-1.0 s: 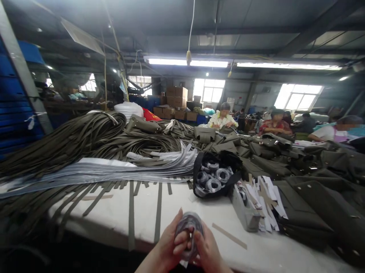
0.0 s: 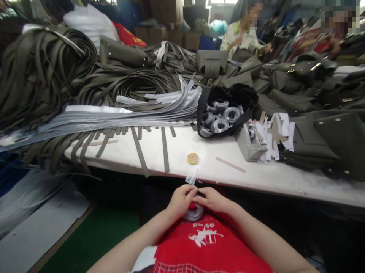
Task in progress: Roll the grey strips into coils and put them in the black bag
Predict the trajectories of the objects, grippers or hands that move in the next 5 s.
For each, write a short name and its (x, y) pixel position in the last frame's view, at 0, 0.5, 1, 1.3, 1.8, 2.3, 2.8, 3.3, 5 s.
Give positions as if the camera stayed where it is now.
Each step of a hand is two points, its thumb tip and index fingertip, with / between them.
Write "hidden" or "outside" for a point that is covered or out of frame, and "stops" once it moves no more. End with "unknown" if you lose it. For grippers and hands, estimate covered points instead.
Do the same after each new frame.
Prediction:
grey plastic-wrapped strip: (193, 211) (196, 211) (199, 212) (200, 213) (197, 215) (201, 216) (199, 211) (201, 210) hidden
white paper band: hidden hidden hidden (204, 211) (199, 212) (207, 203) (202, 198) (203, 196) hidden

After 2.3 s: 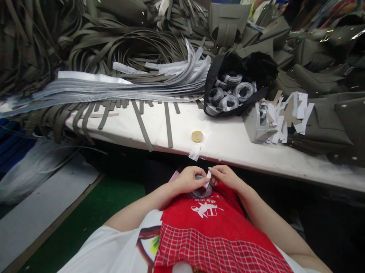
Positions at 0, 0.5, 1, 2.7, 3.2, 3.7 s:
grey plastic-wrapped strip: (201, 190) (200, 186) (202, 184) hidden (219, 137) (212, 139)
white paper band: (208, 179) (204, 174) (204, 173) hidden (221, 137) (218, 140)
left hand: (208, 179)/(207, 182) (203, 176)/(201, 180) (205, 177)/(201, 176) unknown
right hand: (206, 171)/(209, 179) (201, 171)/(200, 175) (205, 174)/(203, 176) (274, 125)/(269, 130) (272, 140)/(271, 144) (238, 140)/(229, 145)

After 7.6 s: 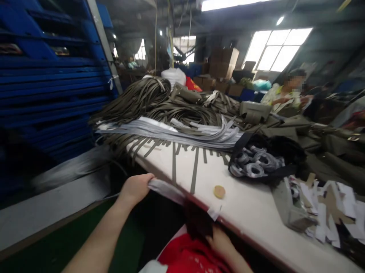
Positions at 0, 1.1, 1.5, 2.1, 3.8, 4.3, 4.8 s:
grey plastic-wrapped strip: (168, 191) (204, 246) (196, 252) (213, 244) hidden (228, 211) (202, 176)
left hand: (151, 183)/(153, 184) (204, 240)/(196, 255) (210, 241)/(203, 260) (211, 235)/(194, 247) unknown

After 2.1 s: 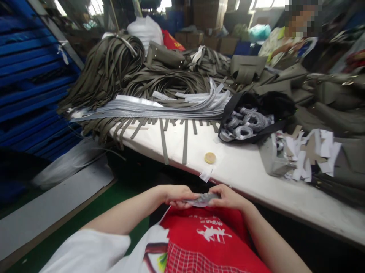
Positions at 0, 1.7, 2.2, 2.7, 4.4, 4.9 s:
grey plastic-wrapped strip: (203, 199) hidden (215, 173) (184, 146) hidden hidden

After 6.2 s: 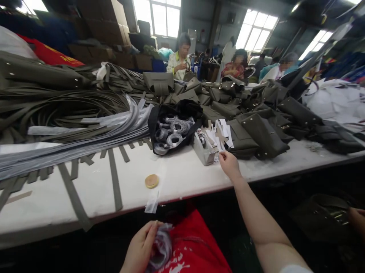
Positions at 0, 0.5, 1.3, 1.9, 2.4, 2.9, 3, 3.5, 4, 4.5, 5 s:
grey plastic-wrapped strip: (161, 246) (163, 234) (162, 234) (160, 240) (157, 245) (157, 257) (157, 258) (154, 258) (155, 253) (155, 255) (158, 254)
white paper band: hidden hidden (210, 136) (179, 206) (167, 245) (158, 234) (159, 226) (156, 219) (157, 229) (164, 233) (166, 236)
left hand: (157, 225)/(161, 227) (158, 217)/(162, 223) (157, 218)/(161, 223) (161, 215)/(167, 222) (156, 219)/(163, 224) (157, 233)/(160, 246) (158, 235)/(159, 249) (156, 234)/(159, 239) (158, 237)/(162, 228) (158, 248)/(162, 237) (156, 246)/(161, 237)
right hand: (218, 156)/(216, 158) (212, 141)/(213, 142) (208, 144)/(211, 145) (194, 203)/(198, 206) (173, 246)/(179, 249) (157, 224)/(162, 228) (159, 222)/(165, 228) (157, 221)/(157, 225) (156, 229)/(159, 232) (156, 218)/(159, 227) (154, 235)/(158, 236)

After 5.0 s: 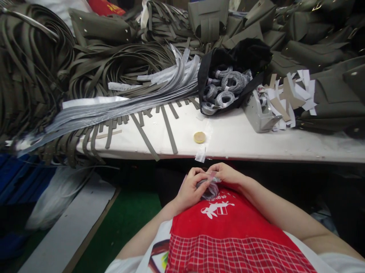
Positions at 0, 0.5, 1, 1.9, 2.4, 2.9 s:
grey plastic-wrapped strip: (209, 188) (208, 188) (210, 187) (202, 173) (220, 164) (222, 152)
white paper band: (216, 179) (209, 172) (210, 173) (205, 166) (216, 163) (223, 153)
left hand: (208, 183)/(211, 178) (209, 176)/(209, 181) (211, 177)/(206, 173) (208, 167)/(209, 162) (220, 162)/(217, 157) (226, 156)/(221, 150)
right hand: (206, 176)/(207, 177) (207, 170)/(205, 174) (210, 173)/(208, 173) (214, 180)/(202, 166) (279, 107)/(274, 114) (257, 138)/(249, 142)

